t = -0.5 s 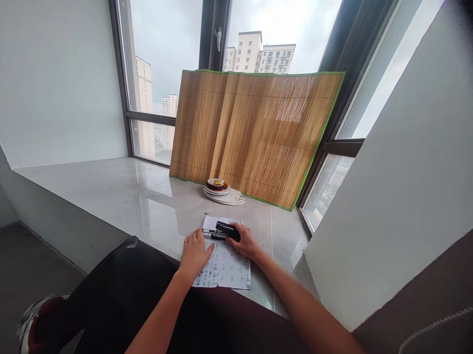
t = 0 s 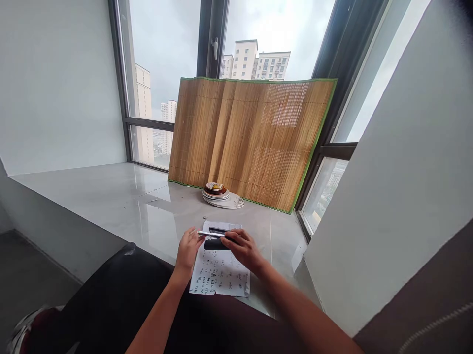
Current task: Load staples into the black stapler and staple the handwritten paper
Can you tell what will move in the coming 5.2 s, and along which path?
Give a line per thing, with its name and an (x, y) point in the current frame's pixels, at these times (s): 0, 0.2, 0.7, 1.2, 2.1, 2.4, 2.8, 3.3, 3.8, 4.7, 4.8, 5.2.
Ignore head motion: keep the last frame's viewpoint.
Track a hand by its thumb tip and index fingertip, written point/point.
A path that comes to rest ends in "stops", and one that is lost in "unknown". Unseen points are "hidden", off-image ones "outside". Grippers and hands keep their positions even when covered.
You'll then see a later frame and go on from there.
left hand: (197, 232)/(198, 227) (199, 234)/(201, 233) (193, 228)/(193, 227) (221, 241)/(220, 237) (195, 218)/(202, 217) (193, 223)/(204, 214) (194, 224)/(202, 220) (195, 224)/(200, 225) (193, 221)/(196, 221) (199, 236)/(207, 235) stops
right hand: (229, 243)/(220, 241) (227, 246)/(218, 246) (227, 239)/(228, 233) (219, 255)/(215, 241) (251, 232)/(249, 234) (251, 224)/(249, 233) (247, 230)/(244, 232) (249, 231)/(246, 231) (256, 230)/(251, 230) (222, 244)/(221, 230) stops

